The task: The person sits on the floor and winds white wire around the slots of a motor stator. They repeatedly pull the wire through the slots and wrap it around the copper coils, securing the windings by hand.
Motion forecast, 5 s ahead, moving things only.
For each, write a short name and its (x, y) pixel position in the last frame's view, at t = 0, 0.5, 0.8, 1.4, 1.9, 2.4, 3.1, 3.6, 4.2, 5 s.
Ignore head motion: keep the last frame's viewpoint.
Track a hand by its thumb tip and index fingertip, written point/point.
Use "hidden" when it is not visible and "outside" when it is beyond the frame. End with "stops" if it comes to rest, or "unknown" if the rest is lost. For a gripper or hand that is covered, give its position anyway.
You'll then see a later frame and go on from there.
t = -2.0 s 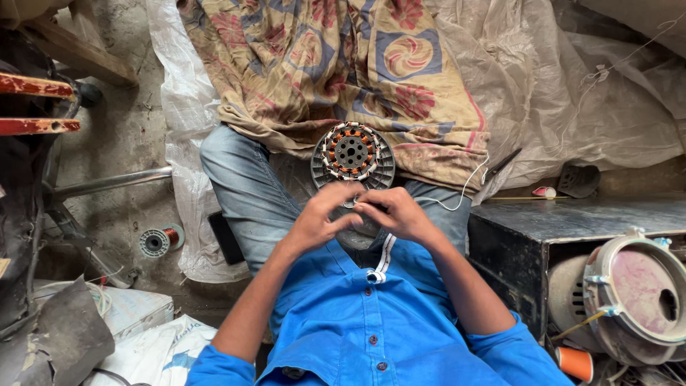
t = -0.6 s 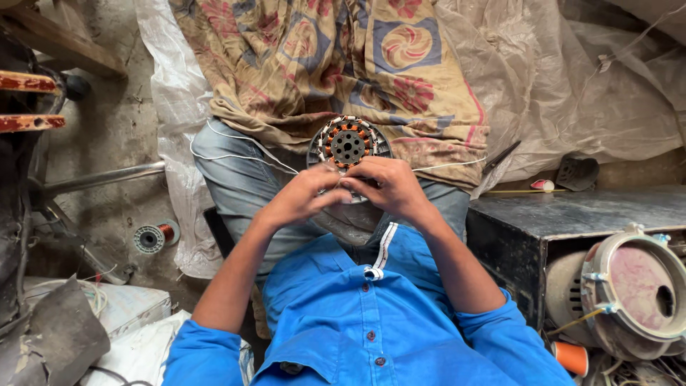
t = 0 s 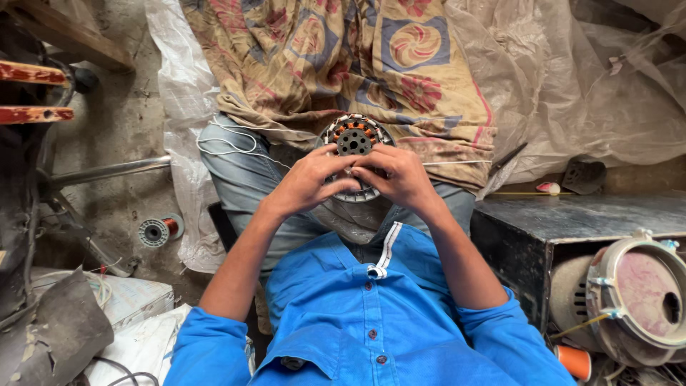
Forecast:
white string: (287, 166) (311, 152) (327, 168) (282, 165) (311, 181) (281, 142) (323, 167) (313, 197) (305, 180) (309, 174)
left hand: (349, 185)/(350, 159) (296, 161)/(292, 141) (296, 173)/(310, 171) (337, 186)/(341, 176) (315, 188)/(305, 154) (128, 127)/(151, 125) (320, 177)/(325, 172) (359, 206)/(369, 207) (358, 207)/(349, 184) (357, 205)/(360, 203)
right hand: (359, 172)/(361, 165) (362, 171)/(367, 166) (373, 169)/(375, 161) (363, 180)/(365, 173) (353, 187)/(354, 181) (413, 151)/(414, 145) (387, 173)/(386, 167) (379, 169)/(371, 164) (421, 146)/(421, 142) (382, 204)/(381, 200)

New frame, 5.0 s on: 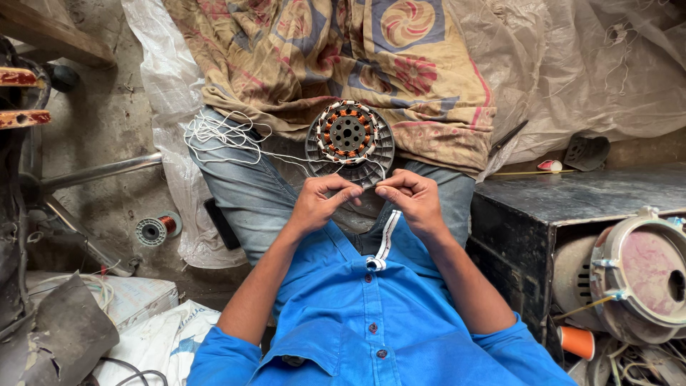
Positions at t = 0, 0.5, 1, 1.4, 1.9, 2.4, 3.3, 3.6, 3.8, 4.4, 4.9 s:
white string: (305, 163) (304, 167) (277, 180) (277, 181) (277, 180) (278, 180) (278, 179) (333, 182) (329, 192) (332, 170) (354, 162)
left hand: (356, 194)/(359, 192) (384, 206)/(391, 204) (337, 168)/(330, 169) (345, 176)/(334, 176) (341, 172)/(333, 162) (341, 172)/(349, 164) (345, 173)/(347, 166) (352, 179)/(352, 169) (363, 193)/(363, 185) (333, 177)/(342, 180) (342, 168)/(342, 167)
right hand: (382, 193)/(381, 189) (434, 186)/(432, 182) (361, 147)/(361, 141) (357, 145)/(359, 140) (351, 147)/(352, 141) (349, 151)/(351, 145) (348, 147)/(350, 134) (331, 215)/(327, 200) (333, 253)/(314, 243) (403, 178)/(387, 168) (403, 157)/(410, 134)

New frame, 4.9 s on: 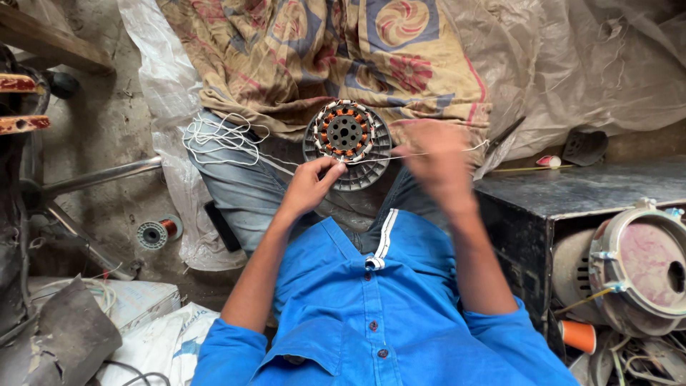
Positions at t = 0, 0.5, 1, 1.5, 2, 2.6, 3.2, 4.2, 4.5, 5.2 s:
white string: (354, 163) (367, 158) (346, 166) (384, 165) (352, 167) (384, 153) (350, 167) (350, 165) (374, 207) (432, 196)
left hand: (342, 169)/(342, 168) (331, 172)/(327, 172) (341, 174)/(340, 173) stops
right hand: (403, 157)/(408, 134) (567, 99)/(560, 104) (358, 180)/(361, 173) (551, 105)/(562, 102) (362, 175)/(367, 169) (442, 125)/(447, 108) (361, 182)/(363, 177) (364, 178)/(363, 173) (438, 265)/(433, 262) (350, 176)/(360, 174)

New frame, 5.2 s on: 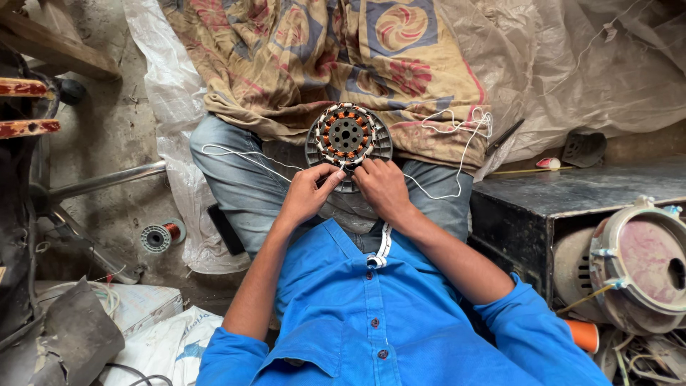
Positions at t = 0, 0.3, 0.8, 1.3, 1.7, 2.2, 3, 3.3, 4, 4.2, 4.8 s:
white string: (434, 197) (436, 198) (383, 226) (435, 199) (439, 199) (432, 174) (433, 175) (431, 168) stops
left hand: (343, 174)/(343, 172) (343, 174)/(342, 170) (342, 175)/(339, 173) (343, 174)/(345, 174) (339, 171)/(340, 172) (339, 167)/(350, 170) (340, 143)/(350, 144) (310, 114)/(307, 90) (337, 169)/(345, 161) stops
right hand: (353, 178)/(363, 176) (365, 176)/(368, 174) (406, 239)/(411, 234) (349, 188)/(356, 178) (377, 228)/(381, 227) (431, 164)/(441, 164) (354, 181)/(355, 173) (357, 174)/(358, 168) (360, 179)/(360, 173) (356, 174)/(359, 169) (352, 152)/(356, 145)

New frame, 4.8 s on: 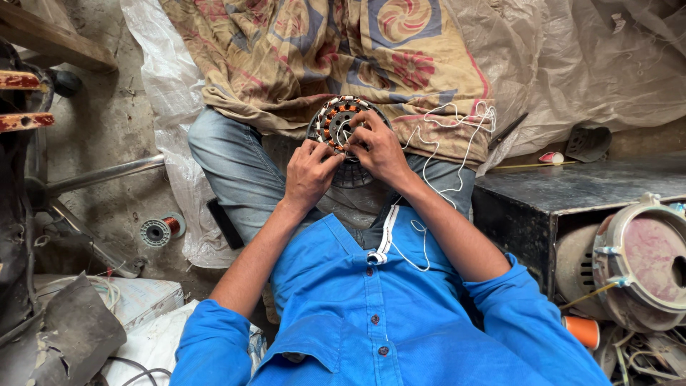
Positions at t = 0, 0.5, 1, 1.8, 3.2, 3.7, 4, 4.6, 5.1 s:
white string: (428, 164) (435, 157) (435, 159) (427, 168) (432, 195) (429, 195) (431, 194) (455, 180) (459, 159)
left hand: (338, 164)/(342, 156) (343, 167)/(345, 156) (338, 163)/(342, 152) (342, 166)/(345, 154) (343, 166)/(344, 158) (337, 163)/(336, 156) (338, 163)/(337, 155) (413, 249)/(455, 218) (485, 324)/(582, 330)
right hand: (349, 149)/(354, 142) (377, 128)/(381, 124) (371, 161)/(375, 156) (352, 173)/(356, 166) (356, 194)/(352, 200) (358, 198)/(353, 202) (352, 205)/(347, 206) (340, 204)/(344, 200) (338, 205)/(339, 207)

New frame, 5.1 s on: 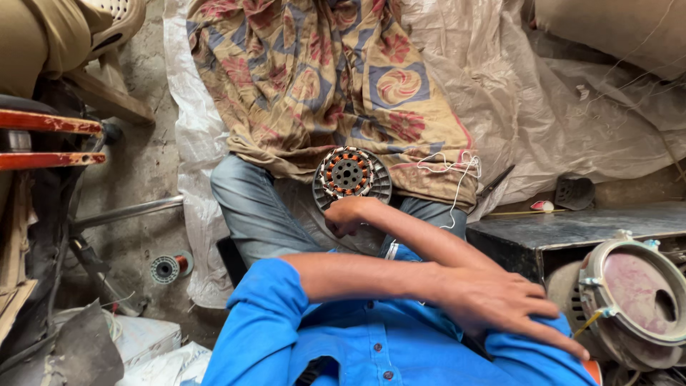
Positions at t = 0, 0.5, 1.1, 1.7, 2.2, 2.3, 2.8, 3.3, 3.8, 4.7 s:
white string: (456, 193) (439, 229) (463, 208) (454, 196) (459, 226) (453, 227) (383, 178) (361, 205) (389, 197) (336, 199)
left hand: (486, 350)/(577, 349) (359, 239)/(367, 227) (364, 239)/(365, 229) (359, 239)/(360, 234) (363, 242)/(363, 224) (354, 239)/(357, 238) (305, 203)/(291, 179) (196, 177)/(211, 186) (320, 213)/(320, 213) (358, 244)/(365, 206)
right hand: (343, 234)/(344, 237) (356, 245)/(355, 235) (370, 234)/(369, 230) (401, 217)/(402, 212) (367, 242)/(368, 233) (366, 238)/(366, 230) (402, 189)/(406, 182) (404, 184)/(401, 179) (327, 229)/(319, 211) (356, 230)/(356, 224)

